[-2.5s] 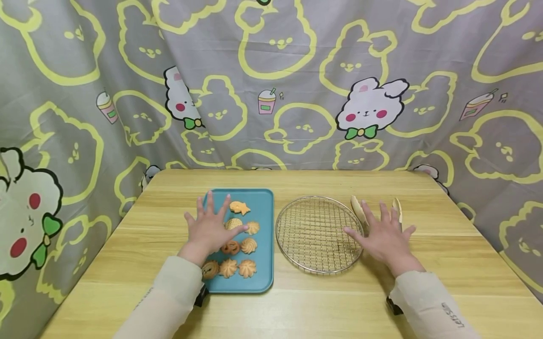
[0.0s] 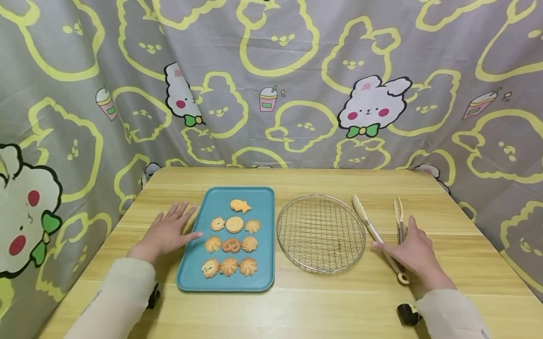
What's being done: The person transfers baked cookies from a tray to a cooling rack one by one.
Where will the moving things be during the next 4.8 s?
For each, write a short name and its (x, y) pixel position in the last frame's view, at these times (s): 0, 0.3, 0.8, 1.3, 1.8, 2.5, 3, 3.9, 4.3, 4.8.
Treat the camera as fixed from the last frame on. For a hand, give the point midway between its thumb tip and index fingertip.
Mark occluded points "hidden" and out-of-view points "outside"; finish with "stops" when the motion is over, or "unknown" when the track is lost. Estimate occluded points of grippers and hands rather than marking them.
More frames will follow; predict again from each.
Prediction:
metal tongs with cream tips: (373, 231) (373, 231) (373, 231) (373, 231) (377, 228) (375, 222) (365, 225) (346, 229) (334, 235) (323, 241)
right hand: (397, 230) (397, 232) (394, 235) (394, 235) (395, 232) (384, 223) (377, 228) (352, 226) (337, 229) (329, 231)

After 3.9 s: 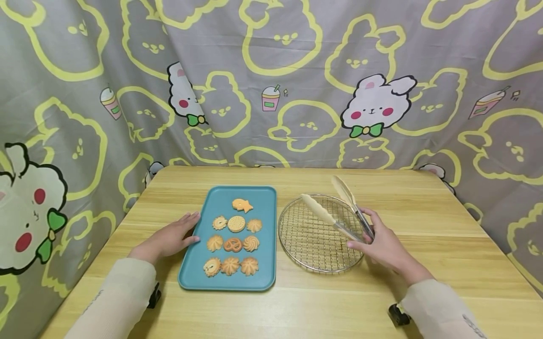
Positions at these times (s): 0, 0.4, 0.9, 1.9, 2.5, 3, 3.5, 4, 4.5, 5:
metal tongs with cream tips: (344, 230) (331, 236) (321, 242) (300, 259) (294, 271) (294, 272) (293, 271) (292, 270) (293, 269) (293, 259)
ridged flower-shaped cookie: (249, 266) (249, 266) (249, 266) (249, 266) (249, 266) (249, 266) (249, 266) (249, 266) (249, 264) (250, 249)
right hand: (354, 227) (339, 229) (331, 232) (306, 244) (299, 258) (296, 263) (293, 265) (293, 263) (293, 264) (296, 254)

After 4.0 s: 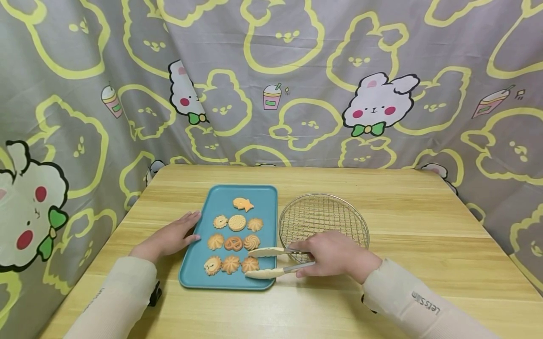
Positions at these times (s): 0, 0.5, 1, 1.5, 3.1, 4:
metal tongs with cream tips: (293, 269) (293, 268) (294, 259) (299, 246) (333, 224) (350, 224)
ridged flower-shaped cookie: (250, 265) (250, 263) (250, 248) (257, 228) (304, 199) (325, 199)
right hand: (293, 263) (293, 263) (296, 254) (302, 242) (339, 221) (357, 221)

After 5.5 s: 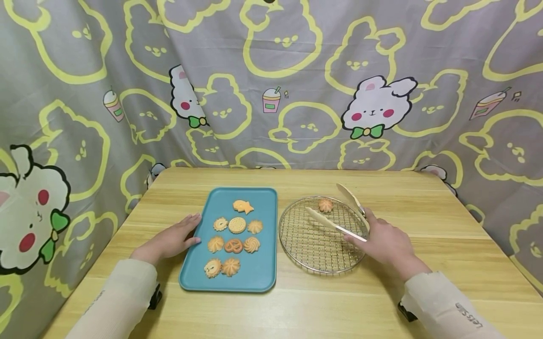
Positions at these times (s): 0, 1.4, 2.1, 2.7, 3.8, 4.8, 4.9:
metal tongs with cream tips: (344, 231) (307, 246) (292, 260) (288, 265) (286, 262) (294, 252) (296, 251)
swirled butter cookie: (251, 245) (251, 245) (251, 245) (251, 245) (251, 247) (260, 233) (262, 231)
right hand: (357, 222) (317, 235) (300, 246) (292, 254) (286, 256) (297, 248) (299, 247)

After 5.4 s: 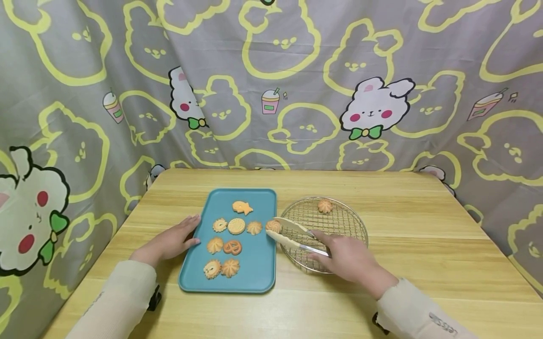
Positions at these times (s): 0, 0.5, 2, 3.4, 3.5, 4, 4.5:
metal tongs with cream tips: (307, 248) (322, 245) (359, 237) (371, 240) (371, 240) (368, 243) (359, 240)
swirled butter cookie: (273, 227) (289, 221) (329, 212) (342, 216) stops
right hand: (310, 245) (327, 241) (366, 235) (378, 238) (379, 237) (381, 235) (373, 232)

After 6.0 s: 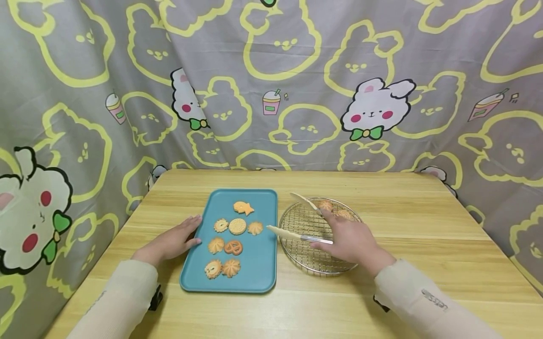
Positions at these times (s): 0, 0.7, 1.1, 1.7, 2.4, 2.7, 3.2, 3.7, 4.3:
metal tongs with cream tips: (310, 238) (294, 240) (289, 240) (285, 241) (285, 240) (286, 237) (293, 233) (311, 234) (334, 238)
small ridged flower-shaped cookie: (255, 228) (255, 228) (255, 228) (255, 228) (256, 227) (256, 224) (259, 216) (277, 214) (298, 218)
right hand: (318, 228) (297, 231) (292, 233) (286, 235) (286, 236) (287, 234) (295, 230) (314, 231) (340, 234)

